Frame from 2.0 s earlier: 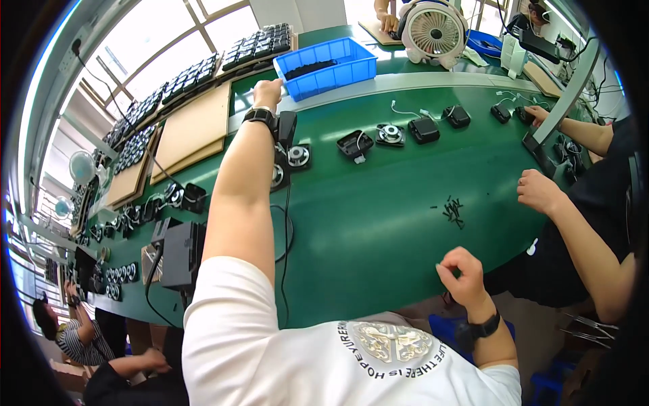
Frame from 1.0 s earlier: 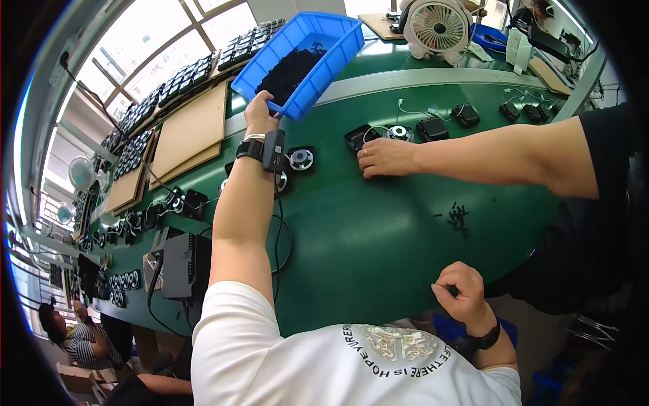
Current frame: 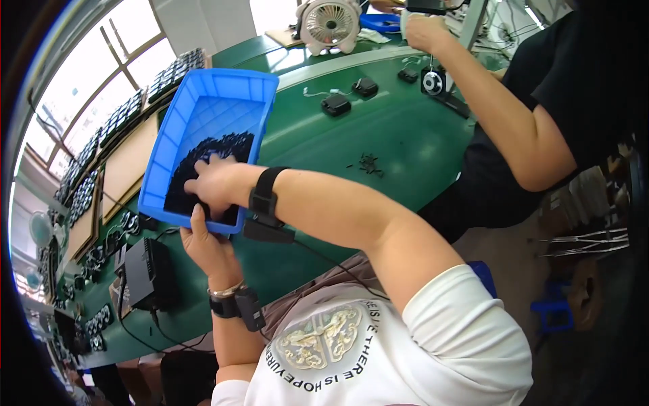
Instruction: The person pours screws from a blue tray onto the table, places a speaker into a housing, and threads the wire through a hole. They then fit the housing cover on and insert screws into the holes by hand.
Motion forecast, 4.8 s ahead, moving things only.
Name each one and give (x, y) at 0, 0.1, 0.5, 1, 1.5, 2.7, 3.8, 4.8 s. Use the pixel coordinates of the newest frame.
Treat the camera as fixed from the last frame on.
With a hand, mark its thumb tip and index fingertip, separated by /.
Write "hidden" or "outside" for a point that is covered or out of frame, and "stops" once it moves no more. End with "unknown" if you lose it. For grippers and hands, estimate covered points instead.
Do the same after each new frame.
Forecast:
blue plastic tray: (210, 149) (216, 148) (251, 153) (221, 162) (233, 152) (270, 128) (245, 145) (243, 152)
handful of black screws: hidden hidden (214, 191) (240, 156) (293, 115) (387, 143) (397, 151) (397, 151)
left hand: (193, 209)/(188, 199) (196, 213)/(192, 203) (205, 200)/(204, 193) (218, 189)/(213, 183) (221, 183)/(218, 177) (216, 188)/(213, 183) (230, 188)/(225, 181) (234, 189)/(232, 185)
right hand: (216, 221)/(191, 192) (218, 225)/(196, 197) (217, 208)/(207, 190) (228, 164)/(222, 156) (279, 114)/(275, 103) (390, 143)/(391, 137) (323, 160)/(319, 118) (245, 163)/(245, 159)

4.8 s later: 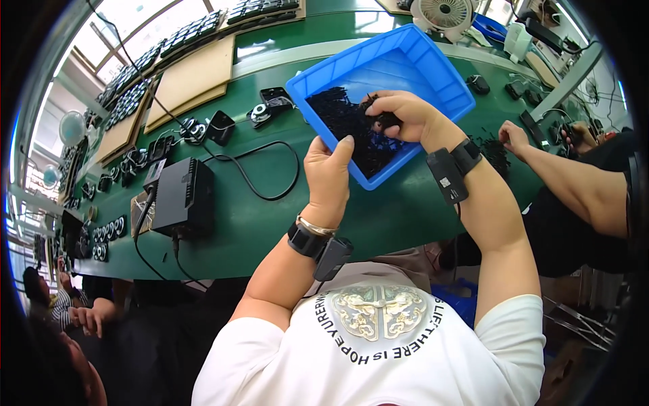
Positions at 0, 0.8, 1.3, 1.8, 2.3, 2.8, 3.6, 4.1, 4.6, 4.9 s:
blue plastic tray: (379, 101) (365, 82) (337, 32) (331, 33) (310, 29) (326, 36) stops
handful of black screws: (380, 115) (471, 89) (463, 159) (456, 162) (458, 156) (456, 157) hidden hidden hidden hidden
round speaker on black square plate: hidden hidden (358, 89) (358, 89) (358, 89) (358, 89) (358, 89) (355, 92) (377, 123) (370, 191)
black speaker housing with wire: hidden hidden (327, 85) (327, 85) (327, 85) (327, 85) (327, 85) (326, 88) (343, 98) (349, 163)
left hand: (349, 136)/(347, 131) (319, 102)/(317, 97) (291, 38)/(288, 38) (290, 31)/(287, 35) (273, 32)/(272, 35) (312, 46)/(305, 38) (299, 92)/(296, 76) (313, 83)/(307, 79) (325, 99)/(318, 92) (332, 156)/(330, 146)
right hand: (365, 113)/(363, 109) (464, 71)/(463, 73) (458, 153)/(460, 150) (450, 165)/(453, 159) (453, 171)/(456, 155) (435, 192)/(440, 157) (430, 158)/(436, 129) (358, 111)/(356, 83) (378, 143)/(384, 110) (373, 208)/(382, 169)

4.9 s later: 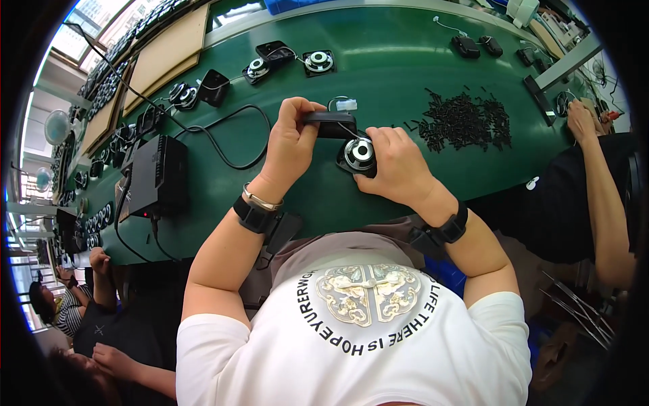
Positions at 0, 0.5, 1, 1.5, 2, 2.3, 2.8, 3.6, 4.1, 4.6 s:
round speaker on black square plate: (358, 154) (344, 173) (344, 173) (344, 173) hidden hidden hidden hidden hidden hidden
black speaker housing with wire: (330, 124) (338, 133) (324, 139) (350, 151) (340, 164) (347, 170) (348, 170) (344, 170) (342, 181) (341, 183)
left hand: (314, 116)/(311, 105) (331, 128)/(325, 112) (313, 129)/(313, 123) (337, 132)/(342, 121) (337, 124)/(345, 122) (348, 152)/(351, 138) (330, 177)/(353, 129) (330, 184)/(350, 145) (339, 201)/(345, 177) (340, 206)/(348, 179)
right hand: (362, 172)/(372, 129) (360, 143)/(346, 110) (343, 156)/(337, 110) (345, 171)/(350, 117) (346, 180)/(355, 132) (344, 185)/(360, 140) (346, 186)/(361, 143) (342, 189)/(359, 149) (360, 209)/(359, 159) (393, 140)/(391, 127)

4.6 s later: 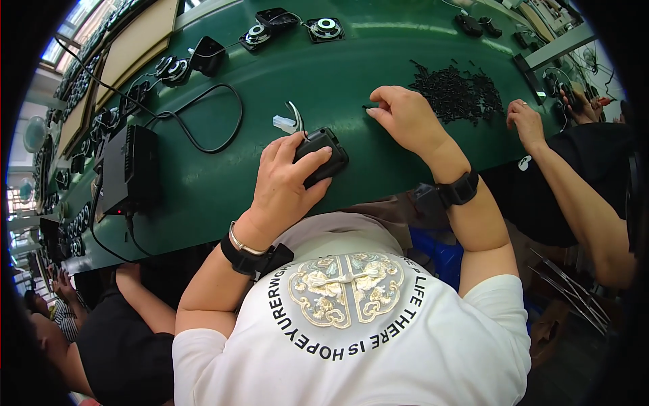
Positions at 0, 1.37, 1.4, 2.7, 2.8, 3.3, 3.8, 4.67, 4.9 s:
right hand: (375, 110)/(373, 97) (393, 93)/(400, 92) (390, 95)/(396, 94) (380, 76)/(387, 71) (375, 85)/(379, 81) (335, 187)/(331, 182) (335, 182)/(323, 176) (350, 145)/(347, 141) (313, 145)/(309, 139)

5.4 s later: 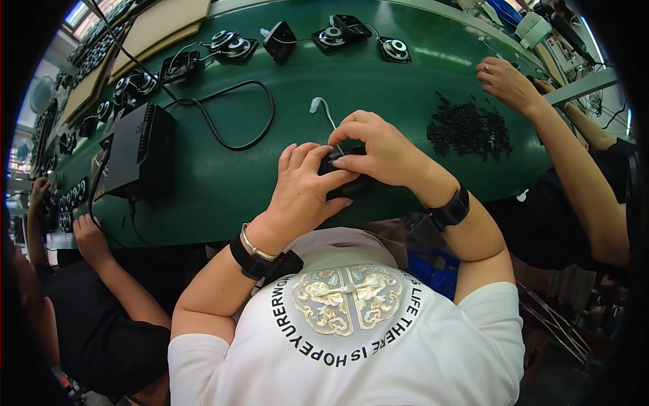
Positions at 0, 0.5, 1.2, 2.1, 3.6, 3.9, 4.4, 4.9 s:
black speaker housing with wire: (345, 171) (360, 119) (415, 35) (432, 39) stops
black speaker housing with wire: (279, 42) (279, 42) (279, 42) (279, 42) (373, 142) (381, 145) (357, 149) (362, 151)
left hand: (340, 201)/(355, 175) (330, 149)/(346, 110) (406, 50)/(408, 33) (288, 15)/(274, 6) (339, 141)/(370, 120) (353, 145)/(392, 118) (335, 165)/(379, 89) (351, 144)/(349, 95)
right hand: (344, 158)/(340, 146) (427, 167)/(431, 166) (425, 166)/(428, 165) (403, 72)/(397, 50) (371, 164)/(359, 91) (384, 177)/(348, 116) (351, 165)/(357, 116) (350, 168)/(368, 122)

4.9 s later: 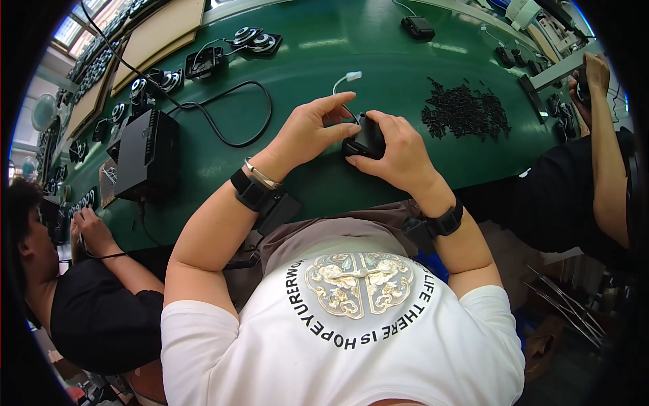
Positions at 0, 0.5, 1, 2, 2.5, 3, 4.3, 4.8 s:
black speaker housing with wire: (365, 138) (364, 147) (364, 146) (360, 155) (362, 164) stops
left hand: (354, 133)/(348, 87) (359, 126)/(360, 114) (345, 124)/(346, 100) (361, 173)/(367, 147) (351, 190)/(363, 152) (347, 192)/(366, 155) stops
right hand: (355, 157)/(369, 112) (361, 162)/(368, 119) (362, 167)/(369, 121) (359, 170)/(372, 128) (427, 148)/(425, 129) (433, 133)/(433, 123) (378, 145)/(377, 141) (389, 133)/(388, 128)

